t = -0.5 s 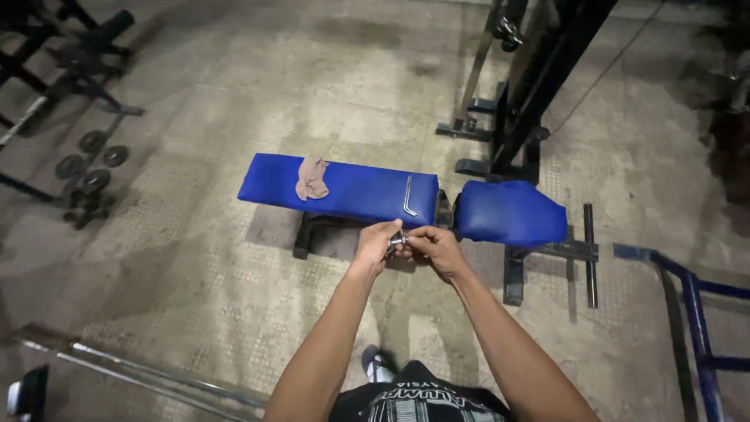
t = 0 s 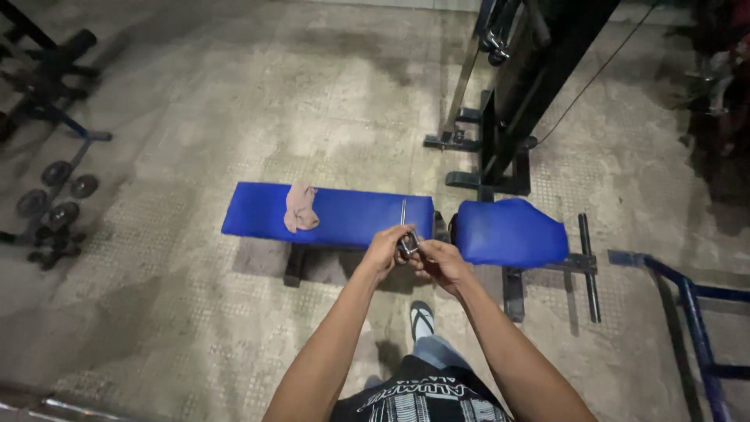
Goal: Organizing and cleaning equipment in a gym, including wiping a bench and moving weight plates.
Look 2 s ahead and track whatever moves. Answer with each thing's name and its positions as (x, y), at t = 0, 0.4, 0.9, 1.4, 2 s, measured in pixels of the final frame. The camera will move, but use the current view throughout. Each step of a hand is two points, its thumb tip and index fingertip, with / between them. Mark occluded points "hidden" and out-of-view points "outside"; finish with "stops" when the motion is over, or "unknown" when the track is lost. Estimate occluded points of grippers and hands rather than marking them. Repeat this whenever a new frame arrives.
shiny silver carabiner clip: (412, 244) (420, 221) (419, 227) (417, 221) (423, 225)
dark metal clip: (403, 249) (394, 230) (395, 227) (399, 216) (401, 230)
left hand: (405, 226)/(416, 229) (392, 221)/(401, 216) (397, 214)/(398, 212) (402, 210)/(396, 200) (405, 224)/(407, 221)
right hand: (423, 243)/(418, 248) (425, 228)/(420, 234) (422, 228)/(412, 231) (409, 228)/(408, 232) (416, 231)/(417, 232)

